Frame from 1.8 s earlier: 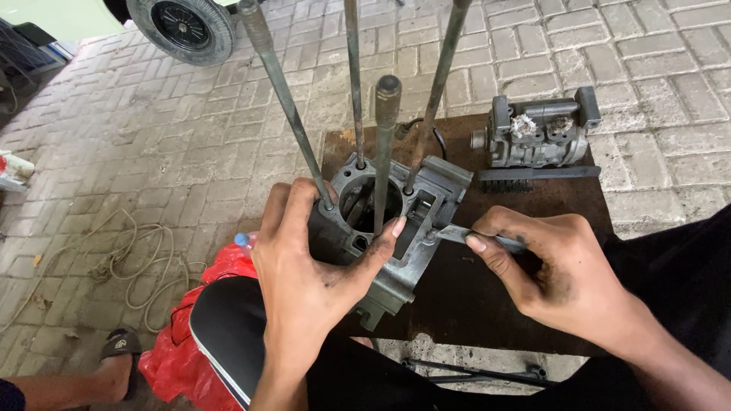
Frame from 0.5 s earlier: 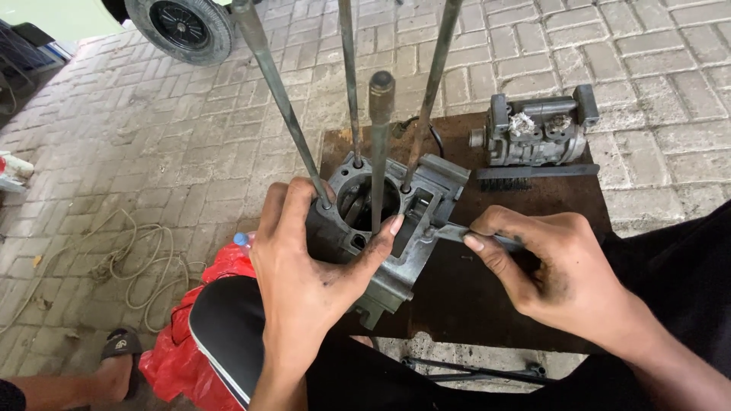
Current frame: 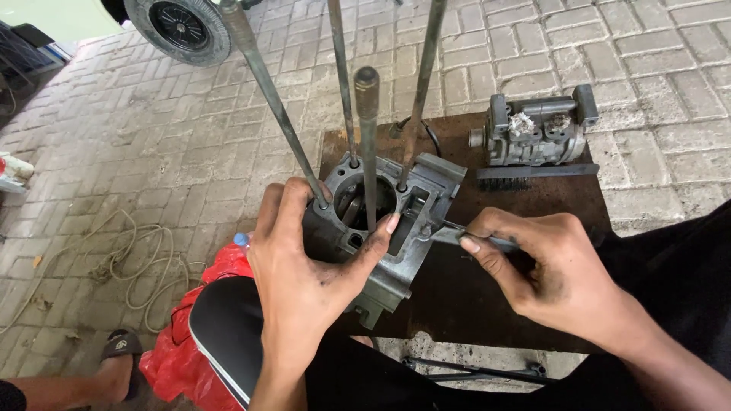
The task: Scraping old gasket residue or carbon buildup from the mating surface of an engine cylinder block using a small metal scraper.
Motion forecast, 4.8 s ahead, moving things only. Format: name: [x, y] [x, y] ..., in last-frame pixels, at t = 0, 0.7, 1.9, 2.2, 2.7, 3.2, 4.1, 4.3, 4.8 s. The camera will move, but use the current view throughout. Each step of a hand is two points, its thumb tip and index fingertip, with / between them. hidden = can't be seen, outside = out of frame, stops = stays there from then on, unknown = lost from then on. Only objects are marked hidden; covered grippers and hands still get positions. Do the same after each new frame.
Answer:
grey engine block with four long studs: [375, 220] [390, 229] [399, 265] [403, 268] [391, 263] [395, 264] [400, 261] stops
small flat metal scraper blade: [473, 239] [467, 146] hidden hidden [474, 222] [473, 229] stops
left hand: [391, 225]/[324, 210] [401, 235]/[335, 223] [389, 286]/[356, 264] [400, 285]/[399, 226] [378, 275]/[380, 220] [370, 285]/[378, 221] [377, 285]/[380, 215] stops
right hand: [463, 246]/[472, 256] [456, 166]/[454, 184] [429, 169]/[427, 188] [441, 185]/[430, 193] [471, 230]/[471, 245] [469, 231]/[478, 257] stops

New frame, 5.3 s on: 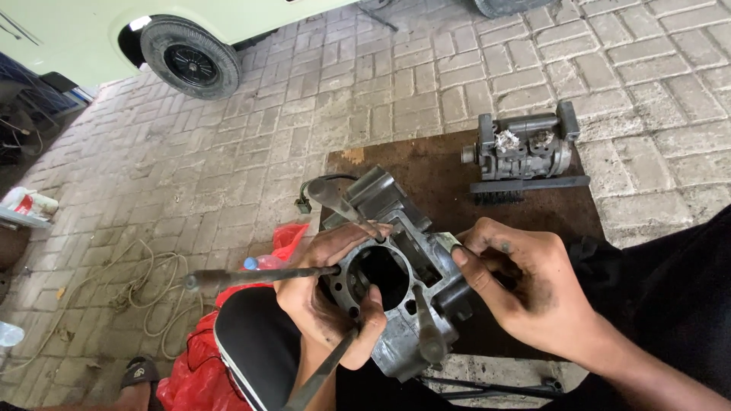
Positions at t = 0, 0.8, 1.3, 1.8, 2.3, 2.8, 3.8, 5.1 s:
right hand: [457, 255]/[481, 280] [460, 255]/[491, 280] [462, 258]/[491, 283] [462, 255]/[493, 282] [462, 256]/[496, 282] [462, 258]/[495, 284] [471, 260]/[489, 283] [472, 258]/[468, 255]

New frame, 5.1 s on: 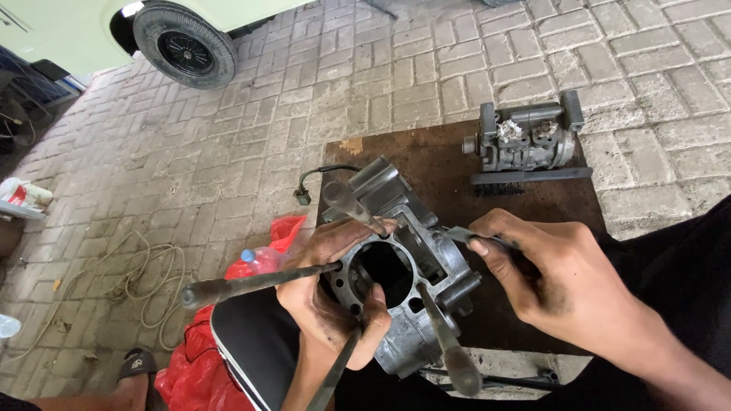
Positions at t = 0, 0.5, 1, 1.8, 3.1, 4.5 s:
small flat metal scraper blade: [474, 237] [475, 240] [477, 242] [474, 243] [465, 248] [457, 245]
right hand: [475, 250]/[471, 247] [473, 250]/[473, 252] [476, 254]/[476, 256] [475, 255]/[475, 259] [476, 260]/[475, 262] [472, 268]/[472, 260]

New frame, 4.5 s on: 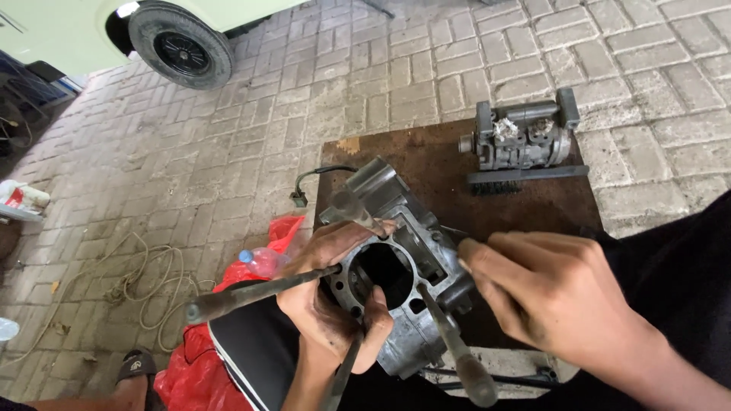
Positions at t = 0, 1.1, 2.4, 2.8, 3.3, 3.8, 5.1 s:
small flat metal scraper blade: [455, 243] [453, 237] [456, 247] [459, 257] [457, 257] [456, 272] [457, 289]
left hand: [376, 295]/[369, 233] [370, 295]/[368, 231] [373, 305]/[373, 239] [372, 302]/[373, 239] [370, 291]/[363, 240] [368, 304]/[363, 253] [366, 309]/[377, 249]
right hand: [470, 266]/[470, 258] [470, 256]/[466, 252] [479, 266]/[477, 261] [480, 273]/[476, 271] [478, 264]/[469, 255] [478, 284]/[473, 281] [484, 302]/[484, 303]

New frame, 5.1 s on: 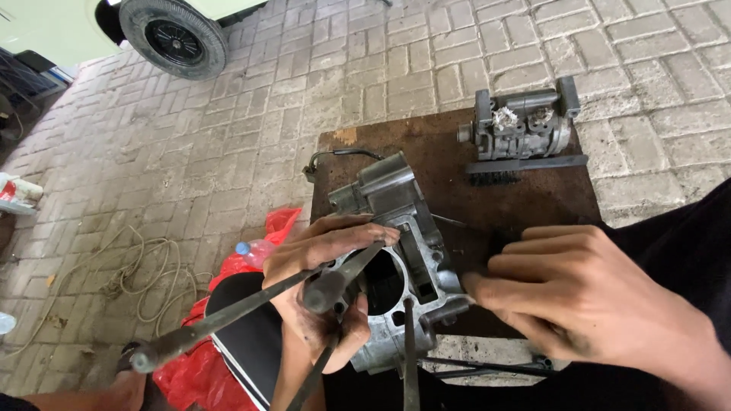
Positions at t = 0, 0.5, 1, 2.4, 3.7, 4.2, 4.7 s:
grey engine block with four long studs: [385, 272] [386, 270] [387, 272] [376, 278] [353, 265] [366, 265] [365, 264]
small flat metal scraper blade: [456, 282] [459, 285] [460, 276] [493, 200] [450, 281] [477, 269] [437, 289]
left hand: [363, 303]/[375, 241] [366, 296]/[377, 244] [371, 303]/[378, 245] [361, 311]/[373, 246] [342, 274]/[355, 229] stops
right hand: [483, 295]/[482, 296] [484, 291]/[489, 299] [483, 288]/[476, 280] [462, 258]/[480, 211] [456, 281]/[480, 297] [485, 285]/[486, 274] [439, 290]/[455, 306]

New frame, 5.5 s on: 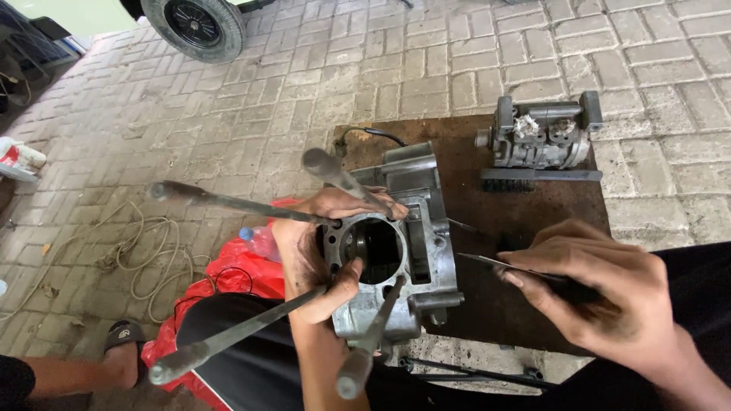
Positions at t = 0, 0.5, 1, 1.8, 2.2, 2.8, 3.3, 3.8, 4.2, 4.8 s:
small flat metal scraper blade: [503, 265] [475, 261] [492, 268] [505, 269] [520, 255] [470, 333] [484, 310] [497, 288] [538, 277] [487, 298]
right hand: [505, 281]/[507, 260] [493, 280]/[482, 272] [482, 282]/[484, 254] [518, 279]/[496, 275] [524, 267]/[532, 257] [481, 329]/[474, 328] [500, 334]/[493, 335] [508, 285]/[522, 303] [553, 274]/[543, 289] [492, 309]/[483, 294]

